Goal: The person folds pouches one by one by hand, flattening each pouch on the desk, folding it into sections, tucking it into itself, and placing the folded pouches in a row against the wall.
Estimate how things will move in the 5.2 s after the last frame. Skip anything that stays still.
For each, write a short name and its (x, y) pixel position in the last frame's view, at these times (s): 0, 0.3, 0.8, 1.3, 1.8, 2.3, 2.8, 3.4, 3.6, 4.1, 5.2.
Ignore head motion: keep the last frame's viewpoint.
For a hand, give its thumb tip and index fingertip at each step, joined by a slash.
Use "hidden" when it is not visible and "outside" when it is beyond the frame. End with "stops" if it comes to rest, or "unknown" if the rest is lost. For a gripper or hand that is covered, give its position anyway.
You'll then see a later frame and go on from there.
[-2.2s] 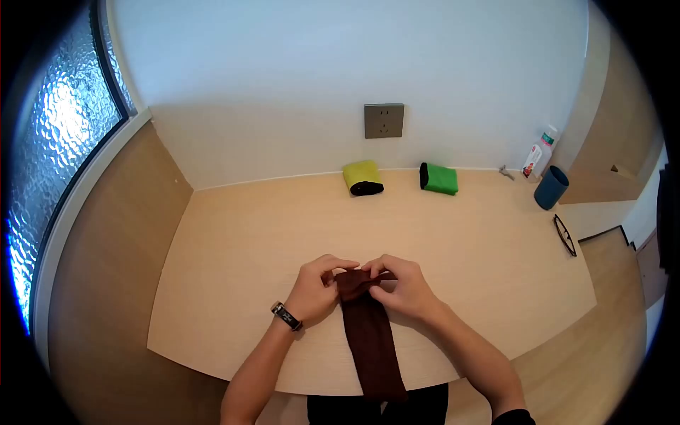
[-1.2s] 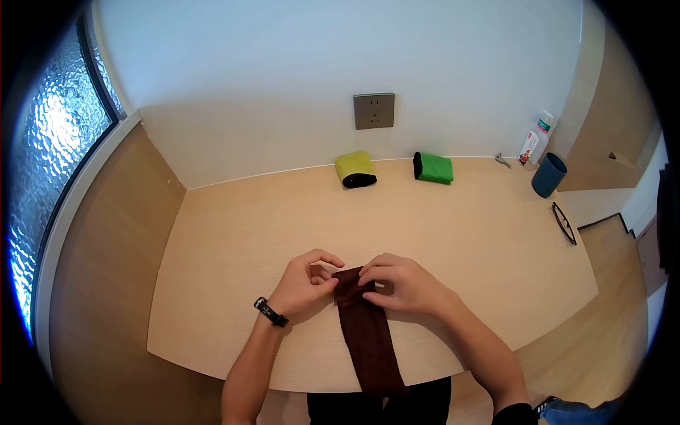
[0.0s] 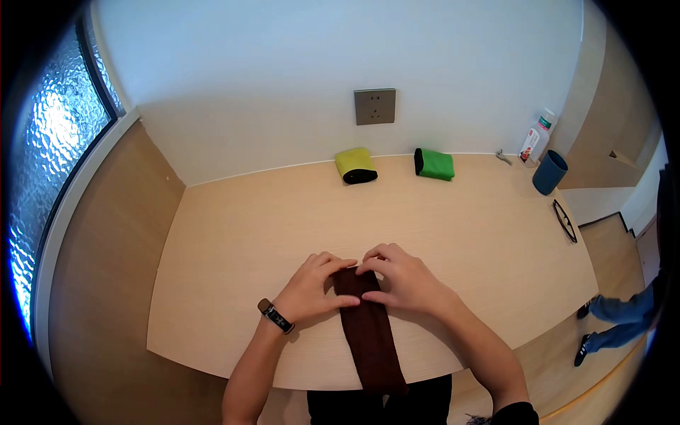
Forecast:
maroon cloth pouch: (369, 329) (369, 329) (373, 324) (376, 322) (377, 324) (377, 324) (376, 325) (377, 324) (377, 324) (378, 323) (380, 314)
left hand: (356, 302)/(355, 266) (345, 284)/(339, 269) (355, 277)/(352, 266) (358, 280)/(357, 273) (361, 289)/(364, 256) (353, 282)/(363, 261) (355, 287)/(362, 262) (362, 288)/(361, 262) (360, 290)/(362, 259) (360, 287)/(362, 253) (363, 287)/(373, 261)
right hand: (368, 296)/(363, 276) (366, 296)/(363, 262) (367, 268)/(369, 267) (379, 284)/(378, 267) (377, 280)/(378, 274) (380, 292)/(380, 286) (376, 277)/(372, 255) (374, 283)/(373, 248) (369, 292)/(368, 253) (370, 287)/(370, 249) (385, 388)/(370, 372)

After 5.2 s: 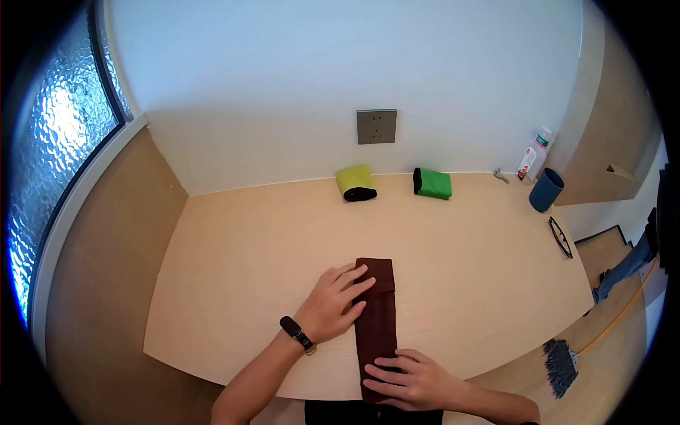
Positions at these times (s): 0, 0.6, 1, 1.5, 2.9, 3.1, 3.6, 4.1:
maroon cloth pouch: (376, 327) (376, 328) (377, 325) (378, 309) stops
left hand: (361, 302)/(370, 276) (347, 308)/(364, 306) (352, 311)/(370, 311) (378, 328)/(383, 305) (371, 332)/(373, 308) (372, 328)/(375, 310) (369, 323)/(375, 314) (366, 325)/(371, 320)
right hand: (380, 398)/(366, 383) (386, 399)/(370, 383) (389, 380)/(375, 371) (386, 317)/(382, 300) (383, 328)/(380, 303) (384, 327)/(381, 308) (385, 324)/(385, 312) (387, 362)/(378, 338)

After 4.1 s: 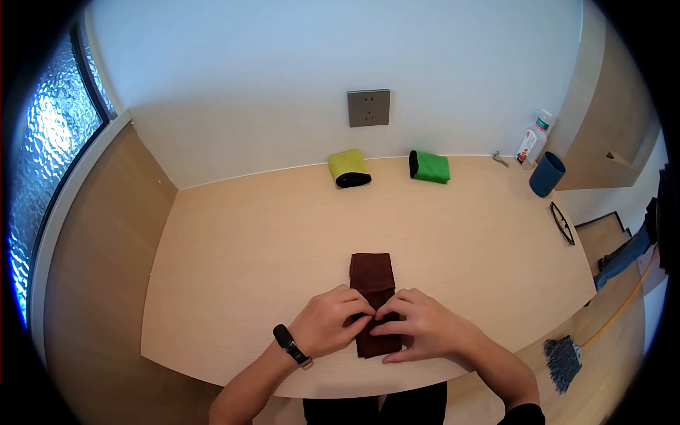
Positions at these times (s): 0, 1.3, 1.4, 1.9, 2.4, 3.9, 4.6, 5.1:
maroon cloth pouch: (375, 305) (384, 299) (385, 298) (383, 286) (379, 285) (379, 302) (379, 296) (381, 287)
left hand: (364, 320)/(369, 314) (376, 335)/(371, 326) (380, 330)/(372, 321) (375, 309)/(378, 290) (369, 298)/(359, 262) (367, 313)/(375, 298) (356, 305)/(372, 282) (346, 298)/(371, 281)
right hand: (387, 358)/(377, 334) (396, 302)/(390, 292) (395, 299)/(390, 283) (392, 298)/(387, 261) (389, 273)/(381, 248) (389, 303)/(380, 285) (389, 302)/(380, 276) (398, 290)/(383, 269)

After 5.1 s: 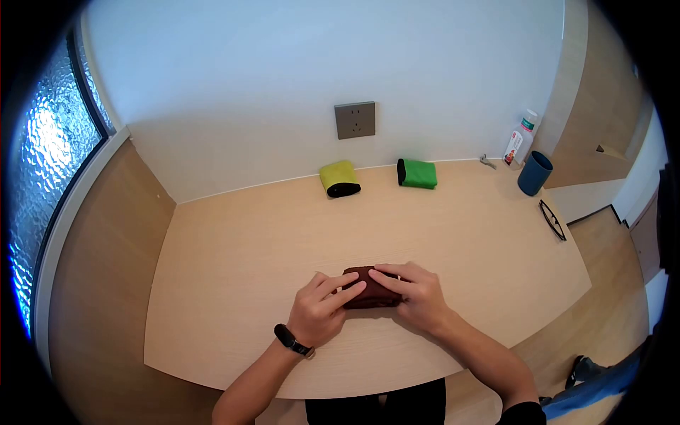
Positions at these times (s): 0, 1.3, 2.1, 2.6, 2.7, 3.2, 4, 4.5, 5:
maroon cloth pouch: (372, 289) (376, 168) (375, 178) stops
green and black cloth pouch: (418, 173) (418, 173) (417, 190) (379, 287) (385, 283) (385, 282) (396, 277) (378, 275) (377, 276)
left hand: (339, 301)/(361, 283) (354, 297)/(360, 283) (357, 299)/(361, 291) (362, 303)/(358, 270) (360, 302)/(362, 276) (376, 320)/(383, 301) (347, 298)/(357, 288) (296, 275)/(289, 280) (314, 281)/(317, 256)
right hand: (388, 291)/(372, 272) (388, 186)/(378, 162) (413, 213)/(414, 192) (389, 262)/(379, 252) (405, 254)/(401, 243) (401, 264)/(394, 250) (408, 262)/(400, 249) (403, 263)/(402, 251) (407, 257)/(408, 254)

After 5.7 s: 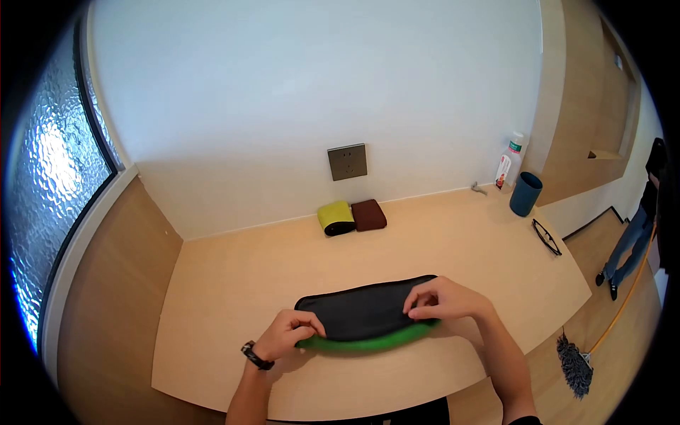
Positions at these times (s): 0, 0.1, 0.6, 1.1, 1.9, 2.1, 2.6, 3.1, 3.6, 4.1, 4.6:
green and black cloth pouch: (367, 317) (369, 329) (366, 324) (364, 323) (365, 322) (354, 314) stops
left hand: (310, 333)/(321, 334) (313, 332)/(326, 339) (343, 327)/(339, 298) (335, 321)/(335, 297) (331, 317)/(331, 294) (318, 310)/(316, 287) (329, 319)/(314, 286) (342, 330)/(330, 295) stops
right hand: (412, 308)/(408, 305) (413, 316)/(407, 314) (387, 329)/(377, 310) (415, 339)/(390, 299) (419, 317)/(419, 313) (422, 334)/(419, 325) (420, 334)/(414, 323) (395, 310)/(392, 303) (399, 310)/(395, 306) (388, 309)/(388, 302) (393, 311)/(394, 299)

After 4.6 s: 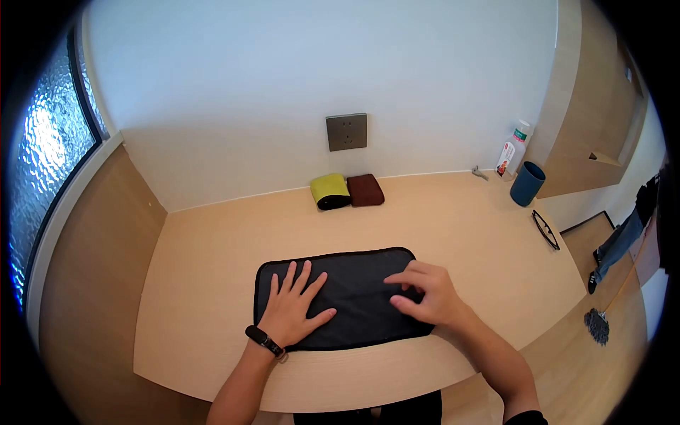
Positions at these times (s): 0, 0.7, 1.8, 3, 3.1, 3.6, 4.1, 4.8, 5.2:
right hand: (392, 295)/(393, 282) (399, 298)/(391, 292) (498, 382)/outside (525, 337)/(499, 350) (518, 330)/(497, 341) (489, 311)/(475, 312) (477, 310)/(470, 301) (466, 307)/(463, 286) (477, 301)/(477, 270)

